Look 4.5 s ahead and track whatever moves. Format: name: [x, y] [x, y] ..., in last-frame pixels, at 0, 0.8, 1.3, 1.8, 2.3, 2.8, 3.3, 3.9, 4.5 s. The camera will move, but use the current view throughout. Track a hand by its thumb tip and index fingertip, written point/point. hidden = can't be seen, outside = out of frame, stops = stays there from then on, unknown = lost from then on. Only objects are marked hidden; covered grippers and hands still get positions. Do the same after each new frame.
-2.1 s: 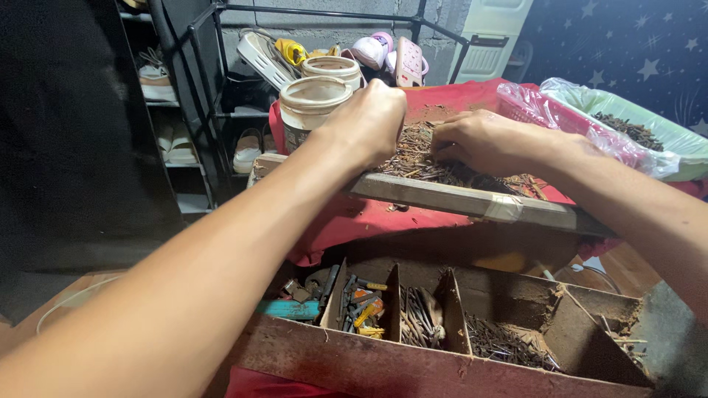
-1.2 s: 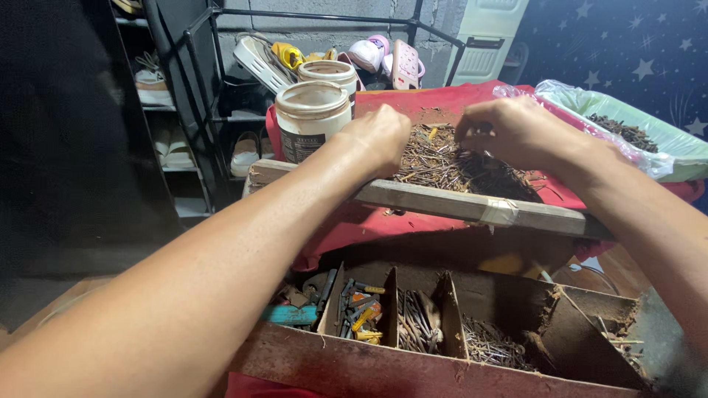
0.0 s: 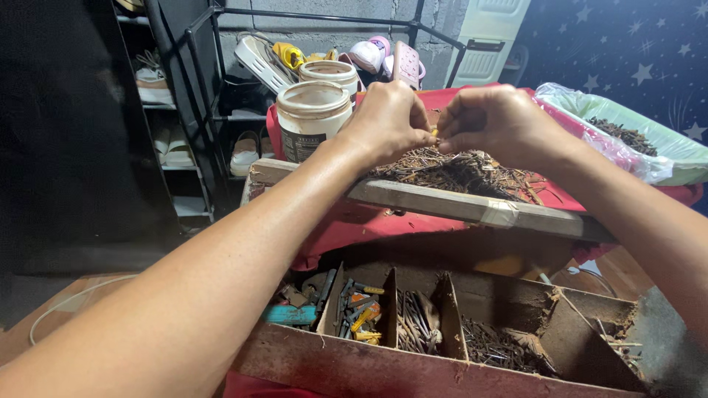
small rusty nail: hidden hidden hidden hidden hidden hidden hidden [385, 153] [390, 114]
left hand: [430, 139]/[423, 130] [377, 62]/[384, 67] [311, 47]/[298, 31] [318, 72]/[334, 62] [344, 57]/[352, 55] [365, 75]/[371, 78] [361, 79]/[369, 84] [361, 82]/[369, 85] [379, 90]/[377, 89]
right hand: [446, 146]/[444, 131] [455, 137]/[453, 128] [452, 145]/[452, 135] [450, 148]/[447, 137] [398, 155]/[386, 147] [382, 160]/[379, 146] [418, 138]/[415, 128] [396, 154]/[386, 143] [399, 117]/[397, 118]

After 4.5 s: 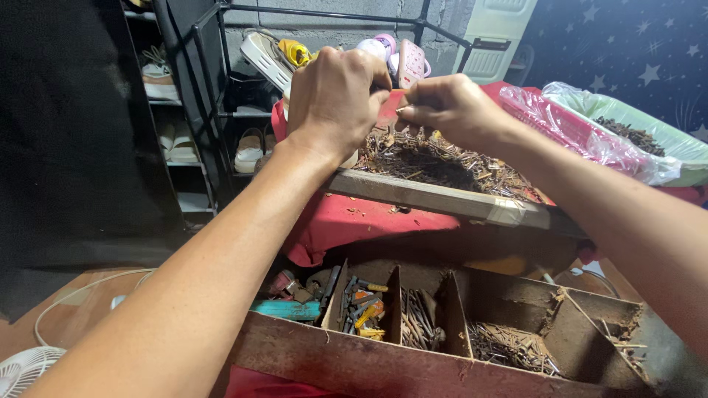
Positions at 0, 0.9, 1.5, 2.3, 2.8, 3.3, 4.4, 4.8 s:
small rusty nail: hidden hidden [397, 140] [394, 94] hidden hidden hidden hidden
left hand: [387, 88]/[384, 87] [311, 55]/[310, 59] [308, 68]/[303, 71] [388, 86]/[389, 90] [364, 66]/[363, 66] [370, 69]/[365, 73] [411, 103]/[412, 96] [410, 96]/[419, 96]
right hand: [405, 116]/[403, 116] [409, 154]/[405, 144] [408, 137]/[403, 130] [397, 100]/[399, 101] [406, 141]/[394, 136] [435, 124]/[433, 120] [435, 94]/[416, 102] [430, 99]/[413, 108]

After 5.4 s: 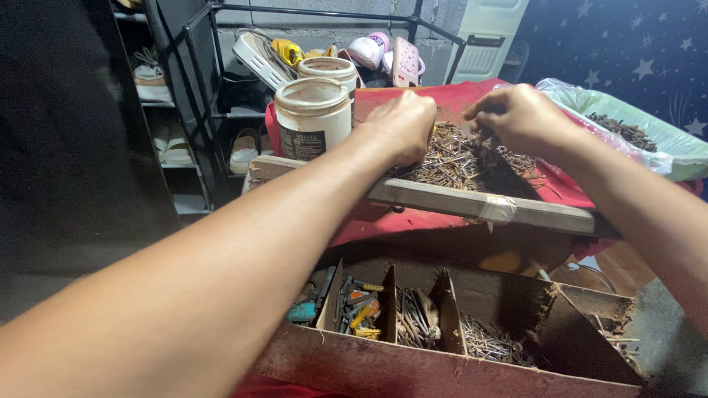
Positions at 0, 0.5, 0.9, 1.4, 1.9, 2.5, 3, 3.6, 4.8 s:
left hand: [408, 143]/[416, 138] [415, 160]/[415, 152] [433, 134]/[433, 141] [415, 123]/[403, 125] [407, 127]/[415, 122] [410, 80]/[415, 90] [304, 41]/[319, 45] [388, 159]/[398, 147] [407, 137]/[391, 136]
right hand: [476, 118]/[466, 118] [607, 98]/[600, 91] [596, 85]/[592, 82] [441, 191]/[420, 166] [461, 162]/[460, 150] [492, 122]/[483, 115] [438, 164]/[430, 155] [443, 168]/[438, 159] [452, 161]/[447, 152]

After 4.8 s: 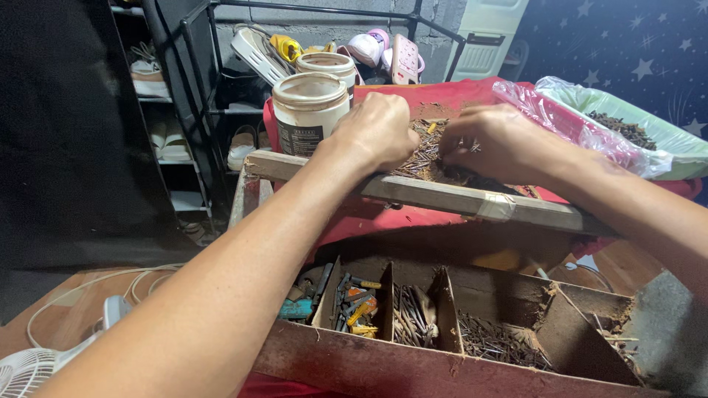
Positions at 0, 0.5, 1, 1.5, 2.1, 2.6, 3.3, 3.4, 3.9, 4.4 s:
thin metal nail: hidden hidden hidden hidden [405, 95] [406, 102] [401, 77] [401, 74] [422, 103] hidden
left hand: [406, 134]/[390, 133] [385, 140]/[384, 133] [407, 150]/[399, 138] [417, 124]/[407, 117] [410, 92]/[415, 92] [403, 99]/[408, 102] [387, 81]/[412, 71] [386, 67]/[417, 65] [425, 108]/[425, 85] [434, 140]/[432, 114]
right hand: [451, 158]/[446, 149] [497, 131]/[493, 119] [495, 138]/[500, 129] [498, 135]/[497, 125] [496, 123]/[498, 121] [479, 138]/[480, 131] [478, 128]/[470, 107] [476, 128]/[463, 108] [454, 121]/[444, 126] [443, 136]/[440, 144]

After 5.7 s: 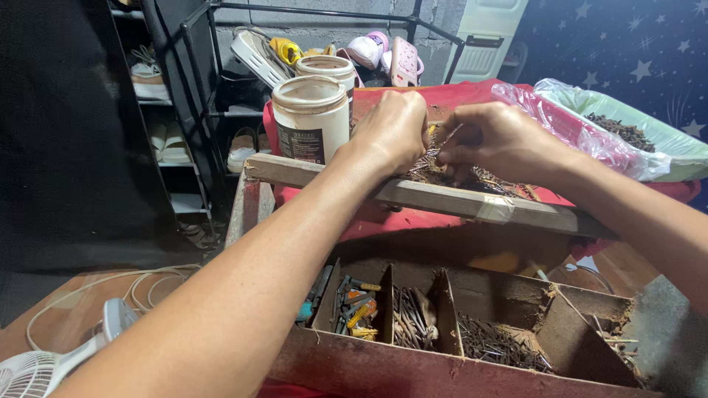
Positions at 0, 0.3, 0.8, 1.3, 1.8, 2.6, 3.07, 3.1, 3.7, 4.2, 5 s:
thin rusty nail: [447, 138] [430, 142] hidden hidden hidden hidden hidden hidden hidden hidden hidden
thin metal nail: hidden hidden hidden hidden hidden [463, 130] [552, 100] [563, 96] hidden hidden hidden
left hand: [412, 146]/[420, 143] [417, 142]/[421, 130] [414, 160]/[420, 151] [405, 157]/[410, 149] [444, 129]/[436, 127] [445, 129]/[451, 119] [414, 141]/[415, 139] [408, 141]/[408, 137] [379, 139]/[371, 126] [390, 149]/[372, 133] [389, 147]/[374, 135]
right hand: [447, 157]/[443, 148] [443, 146]/[431, 141] [472, 133]/[465, 127] [625, 97]/[625, 89] [490, 115]/[483, 117] [468, 135]/[447, 134] [534, 109]/[533, 108] [548, 105]/[548, 103] [503, 122]/[497, 112] [404, 176]/[390, 151] [434, 148]/[420, 139]

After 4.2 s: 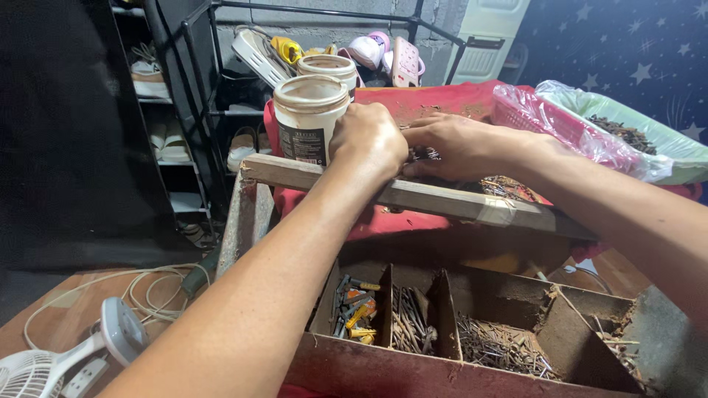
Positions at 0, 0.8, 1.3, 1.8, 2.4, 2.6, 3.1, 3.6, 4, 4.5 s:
left hand: [392, 148]/[374, 132] [391, 146]/[376, 134] [396, 144]/[374, 132] [381, 138]/[372, 129] [381, 142]/[371, 129] [388, 143]/[371, 132] [396, 126]/[371, 115] [401, 127]/[377, 132] [391, 132]/[366, 119] [406, 121]/[365, 115]
right hand: [405, 176]/[391, 150] [436, 148]/[422, 138] [415, 146]/[412, 130] [396, 149]/[398, 140] [394, 157]/[390, 141] [398, 156]/[390, 141] [410, 138]/[400, 140] [406, 138]/[396, 137] [410, 148]/[403, 141] [403, 136]/[396, 132]

